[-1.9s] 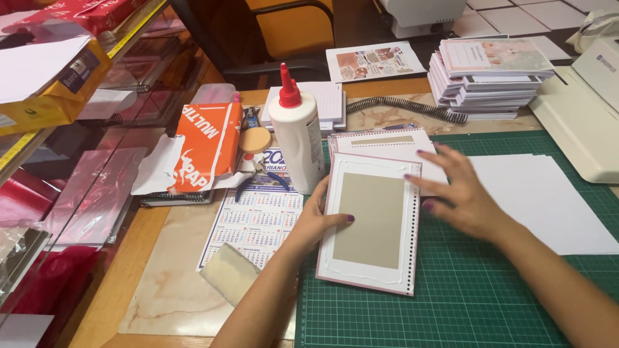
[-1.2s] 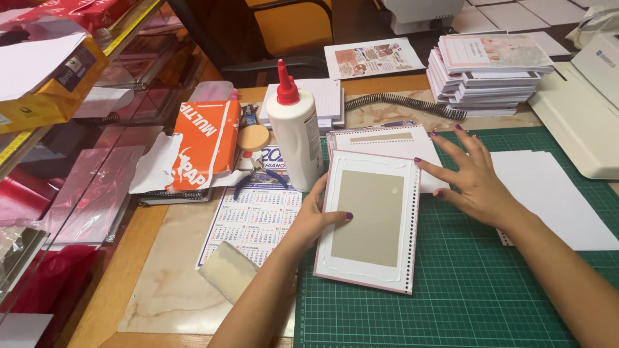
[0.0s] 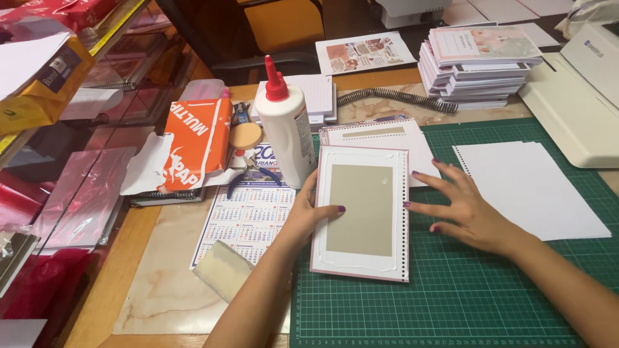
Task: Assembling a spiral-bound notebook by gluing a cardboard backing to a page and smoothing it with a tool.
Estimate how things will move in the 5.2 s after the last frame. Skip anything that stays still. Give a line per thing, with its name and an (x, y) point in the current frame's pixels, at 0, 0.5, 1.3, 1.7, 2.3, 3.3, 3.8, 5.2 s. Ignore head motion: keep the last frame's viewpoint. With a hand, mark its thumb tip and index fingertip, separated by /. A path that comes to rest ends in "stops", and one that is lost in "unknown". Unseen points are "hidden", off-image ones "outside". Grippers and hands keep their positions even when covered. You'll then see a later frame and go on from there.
hole-punched notebook cover with grey cardboard centre and white border: (361, 212) (363, 211) (363, 204) (367, 201) (373, 189) (378, 194) stops
left hand: (341, 210)/(327, 166) (347, 207)/(327, 166) (345, 203)/(322, 167) (346, 203)/(329, 166) (354, 190)/(338, 155) (364, 191)/(346, 153) stops
right hand: (430, 227)/(409, 209) (410, 239)/(380, 211) (431, 246)/(408, 221) (444, 244)/(414, 225) (460, 251)/(425, 233) (457, 134)/(418, 131) (423, 177)/(400, 156) (436, 192)/(410, 174)

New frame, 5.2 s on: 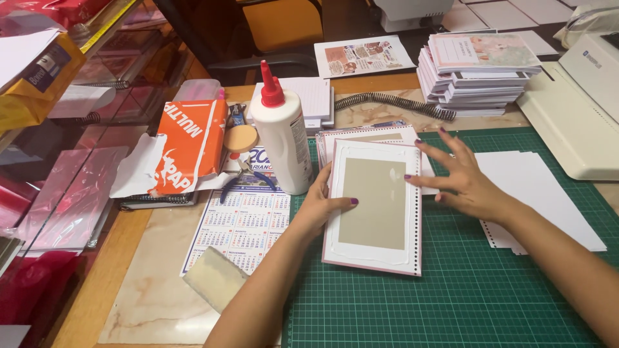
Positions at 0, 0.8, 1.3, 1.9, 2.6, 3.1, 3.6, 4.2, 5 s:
right hand: (434, 204)/(408, 184) (445, 268)/(409, 245) (450, 277)/(413, 252) (449, 284)/(415, 253) (444, 274)/(412, 244) (442, 253)/(413, 225) (432, 227)/(406, 199) (426, 201)/(412, 172) (429, 189)/(417, 159)

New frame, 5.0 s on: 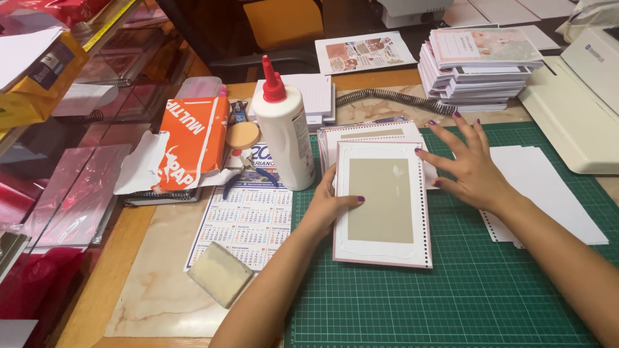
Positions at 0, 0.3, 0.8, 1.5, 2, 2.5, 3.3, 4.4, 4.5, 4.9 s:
hole-punched notebook cover with grey cardboard centre and white border: (381, 202) (383, 202) (391, 200) (393, 210) (385, 227) (381, 236) (383, 212) (387, 217) stops
left hand: (369, 202)/(349, 160) (370, 201)/(348, 158) (377, 200)/(355, 158) (381, 206)/(364, 159) (372, 220)/(372, 168) (369, 228)/(374, 177) (363, 207)/(356, 167) (375, 215)/(365, 167) stops
right hand: (429, 185)/(417, 155) (423, 183)/(415, 155) (392, 179)/(396, 147) (376, 179)/(369, 149) (394, 181)/(374, 157) (409, 202)/(381, 179) (438, 206)/(420, 172) (396, 217)/(384, 175) (396, 233)/(381, 187) (416, 214)/(401, 173)

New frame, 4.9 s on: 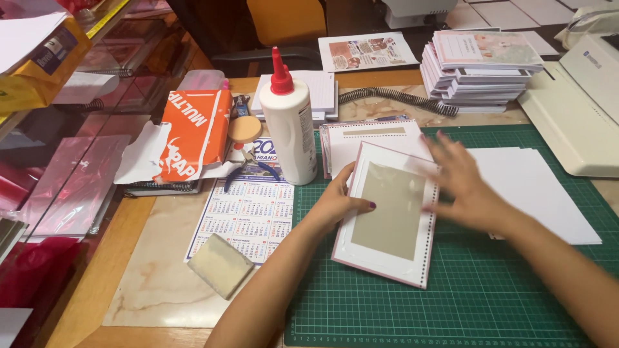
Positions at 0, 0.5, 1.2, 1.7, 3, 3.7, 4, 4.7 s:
hole-punched notebook cover with grey cardboard centre and white border: (389, 213) (395, 224) (405, 183) (405, 186) (408, 198) stops
left hand: (378, 209)/(368, 161) (379, 213)/(378, 170) (371, 191)/(349, 164) (371, 191)/(351, 162) (376, 196)/(361, 167) stops
right hand: (420, 211)/(406, 169) (420, 194)/(421, 129) (446, 176)/(475, 127) (432, 167)/(438, 132) (371, 203)/(360, 177) (369, 214)/(355, 182) (368, 214)/(355, 180) (383, 201)/(385, 167)

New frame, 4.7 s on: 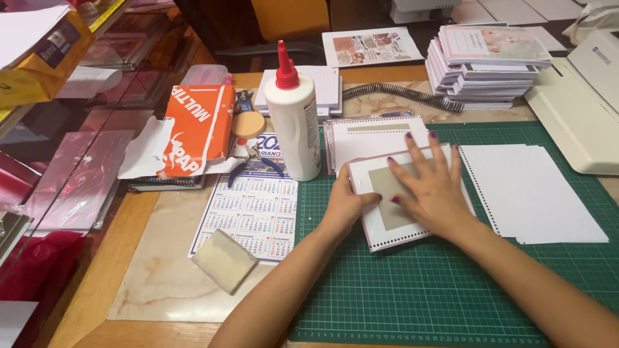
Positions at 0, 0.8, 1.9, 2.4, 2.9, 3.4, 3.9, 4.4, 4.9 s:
hole-punched notebook cover with grey cardboard centre and white border: (410, 195) (413, 192) (425, 201) (417, 185) (411, 200) (411, 203) (406, 197) (409, 201) (408, 204)
left hand: (381, 196)/(365, 162) (379, 194)/(365, 160) (381, 184)/(373, 152) (383, 186)/(366, 166) (385, 191)/(360, 165) stops
right hand: (387, 198)/(390, 164) (418, 212)/(399, 177) (428, 182)/(412, 120) (435, 175)/(449, 128) (409, 176)/(416, 133) (396, 183)/(396, 146) (415, 175)/(408, 147) (405, 178)/(401, 145) (375, 199)/(366, 161)

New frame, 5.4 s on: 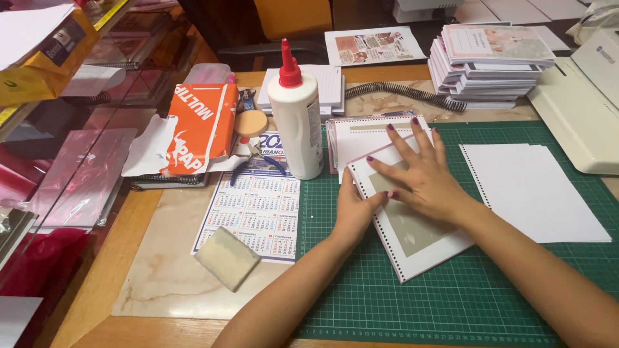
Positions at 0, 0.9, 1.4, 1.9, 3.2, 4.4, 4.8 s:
hole-punched notebook cover with grey cardboard centre and white border: (412, 205) (409, 202) (407, 200) (387, 246) (404, 251) stops
left hand: (384, 192)/(365, 163) (384, 189)/(362, 159) (380, 182)/(366, 152) (398, 219)/(419, 201) (392, 229)/(404, 210) (404, 251)/(399, 244) (404, 237)/(406, 234)
right hand: (384, 198)/(369, 166) (403, 204)/(393, 166) (444, 200)/(414, 187) (502, 179)/(446, 168) (459, 260)/(426, 224) (433, 270)/(421, 228) (446, 247)/(433, 224)

